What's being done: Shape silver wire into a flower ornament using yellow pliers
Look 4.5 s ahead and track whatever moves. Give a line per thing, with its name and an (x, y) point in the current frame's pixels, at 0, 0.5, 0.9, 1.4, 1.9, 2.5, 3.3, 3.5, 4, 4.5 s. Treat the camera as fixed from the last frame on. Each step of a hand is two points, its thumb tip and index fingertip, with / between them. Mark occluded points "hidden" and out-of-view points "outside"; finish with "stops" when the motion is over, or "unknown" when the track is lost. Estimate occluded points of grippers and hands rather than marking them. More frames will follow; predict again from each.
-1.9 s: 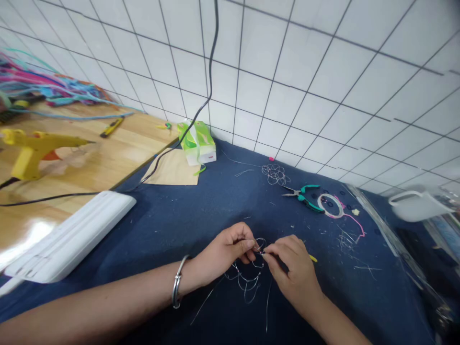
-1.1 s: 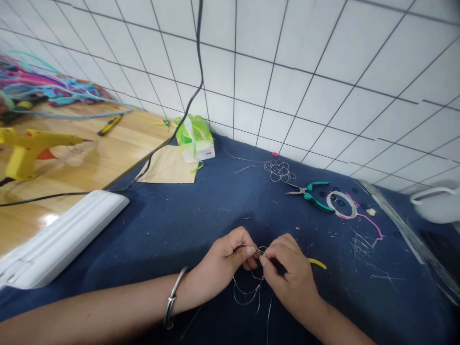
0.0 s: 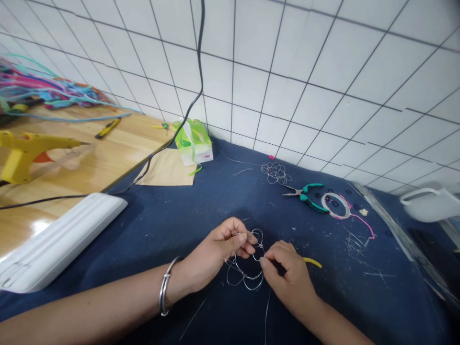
looped silver wire flower: (246, 263) (250, 265) (247, 271) (249, 269) (252, 268) (256, 268) (260, 268) stops
left hand: (247, 234)/(248, 237) (250, 239)/(255, 243) (249, 236)/(253, 251) (250, 241)/(245, 245) (250, 245)/(248, 245) (249, 249)/(246, 252) (258, 269)/(252, 250) (260, 265)/(254, 248) (255, 264)/(254, 250) (250, 255)/(253, 241)
right hand: (265, 259)/(269, 272) (271, 259)/(272, 270) (269, 259)/(269, 266) (269, 259)/(265, 255) (269, 259)/(266, 250) (271, 259)/(270, 245) (269, 258)/(268, 245) (268, 258)/(268, 245) (271, 259)/(269, 248) (274, 255)/(271, 244)

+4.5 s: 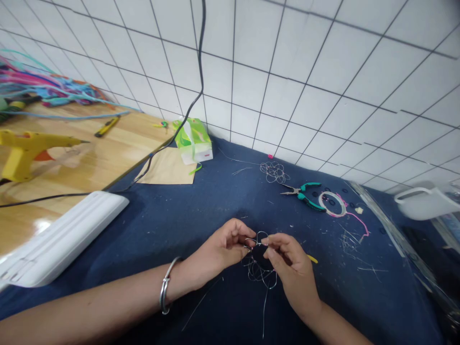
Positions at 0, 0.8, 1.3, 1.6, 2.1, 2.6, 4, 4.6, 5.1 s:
looped silver wire flower: (261, 263) (264, 264) (261, 266) (253, 267) (247, 263) (248, 261) (247, 260) (243, 267) (243, 277)
left hand: (249, 251)/(252, 238) (251, 242)/(250, 238) (252, 248)/(254, 246) (250, 251)/(250, 247) (247, 242)/(245, 240) (246, 240)/(245, 238) (244, 236)/(243, 233) (246, 239)/(245, 239) (247, 242)/(248, 245)
right hand: (271, 250)/(269, 241) (275, 247)/(271, 240) (272, 246)/(268, 239) (267, 251)/(266, 241) (275, 244)/(271, 238) (276, 247)/(270, 240) (275, 251)/(272, 243) (269, 256)/(266, 251) (269, 263)/(266, 256)

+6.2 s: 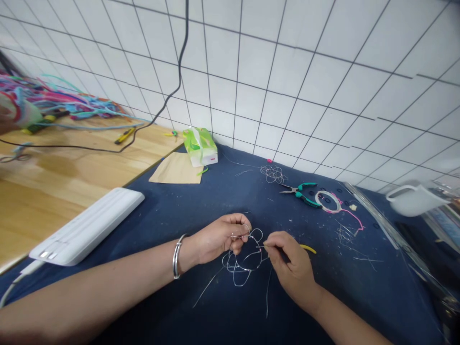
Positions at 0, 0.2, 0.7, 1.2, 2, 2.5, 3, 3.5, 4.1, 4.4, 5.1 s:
looped silver wire flower: (243, 259) (244, 257) (246, 256) (246, 259) (246, 262) (246, 261) (247, 261) (246, 263) (242, 246) (235, 228) (238, 223)
left hand: (252, 227)/(250, 230) (251, 228)/(249, 230) (250, 231)/(254, 233) (250, 240)/(255, 237) (254, 247)/(257, 246) (254, 246)/(258, 246) (253, 247)/(257, 246) (254, 248)/(258, 248) (248, 231)/(252, 230) (240, 213)/(244, 212) (238, 211)/(243, 209)
right hand: (271, 247)/(266, 249) (272, 245)/(266, 247) (270, 243)/(267, 244) (271, 243)/(268, 245) (271, 245)/(266, 250) (272, 244)/(267, 250) (266, 243)/(262, 241) (265, 244)/(264, 252) (262, 225)/(261, 233) (251, 206)/(250, 212) (255, 203)/(255, 208)

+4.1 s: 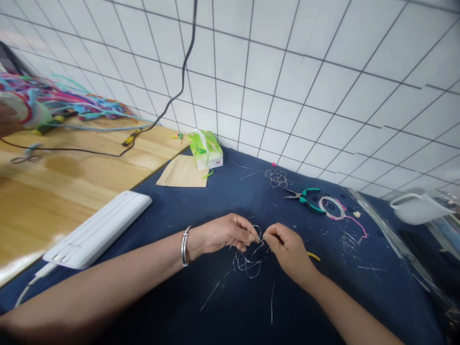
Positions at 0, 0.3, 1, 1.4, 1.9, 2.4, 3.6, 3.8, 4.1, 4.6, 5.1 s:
looped silver wire flower: (249, 255) (242, 236) (245, 231) (245, 230) (247, 230) (237, 237) (243, 226) (246, 231) (247, 233) (247, 235) (240, 235)
short silver wire strand: (215, 287) (215, 287) (215, 287) (215, 287) (215, 287) (215, 287) (215, 287) (215, 287) (209, 288) (204, 280) (243, 217)
left hand: (256, 240)/(259, 238) (247, 222)/(251, 220) (246, 219)/(250, 217) (243, 215)/(249, 213) (243, 216)/(251, 212) (245, 217)/(249, 213) (247, 216)/(249, 211) (247, 216)/(248, 211) stops
right hand: (269, 234)/(268, 242) (258, 215)/(257, 221) (262, 211)/(262, 216) (263, 209)/(263, 215) (268, 207)/(265, 209) (247, 233)/(237, 225) (240, 250)/(233, 243) (227, 276)/(222, 266) (225, 281)/(223, 275) (219, 273)/(219, 271) (250, 229)/(246, 238)

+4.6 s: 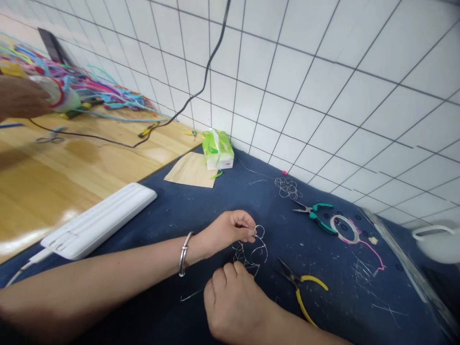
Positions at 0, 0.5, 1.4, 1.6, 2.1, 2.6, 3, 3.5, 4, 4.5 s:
short silver wire strand: (197, 293) (247, 227) (253, 222) (254, 221) (255, 224) (256, 226) (260, 229) (259, 231) (260, 233) (256, 230)
right hand: (215, 292)/(216, 289) (256, 247)/(251, 256) (266, 228)/(263, 233) (266, 228)/(263, 232) (268, 232)/(263, 234) (270, 232)/(267, 235) (273, 242)/(270, 235) (275, 251)/(267, 238) (280, 252)/(270, 241) (277, 251)/(267, 242)

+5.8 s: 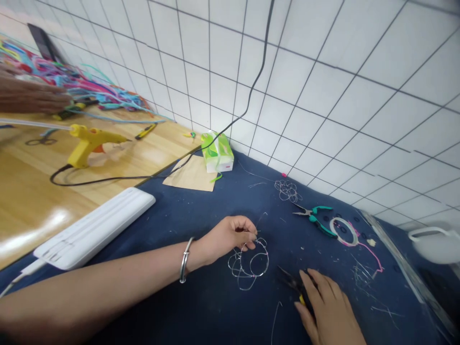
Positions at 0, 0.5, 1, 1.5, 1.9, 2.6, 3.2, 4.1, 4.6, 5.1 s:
looped silver wire flower: (249, 264) (246, 266) (247, 259) (247, 261) (247, 261) (249, 263) (250, 264) (250, 258) (249, 274) (246, 285)
yellow-handled pliers: (300, 294) (300, 269) (275, 242) (272, 245) (272, 245) (273, 246) (273, 246) (283, 242) (300, 243) (300, 243)
short silver wire strand: (259, 225) (254, 225) (251, 222) (251, 221) (250, 221) (250, 221) (250, 222) (254, 229) hidden hidden
left hand: (256, 237)/(256, 236) (257, 237)/(254, 237) (253, 232)/(252, 233) (254, 232)/(252, 233) (255, 233)/(252, 232) (254, 233)/(252, 234) (255, 233)/(252, 233) (257, 232)/(253, 233) (259, 246)/(257, 246) (251, 257)/(257, 255)
right hand: (299, 301)/(300, 273) (291, 269)/(296, 260) (276, 251)/(278, 239) (273, 253)/(274, 242) (272, 251)/(274, 242) (274, 251)/(272, 244) (273, 253)/(275, 242) (282, 245)/(283, 237) (260, 235)/(256, 241) (254, 241)/(253, 238)

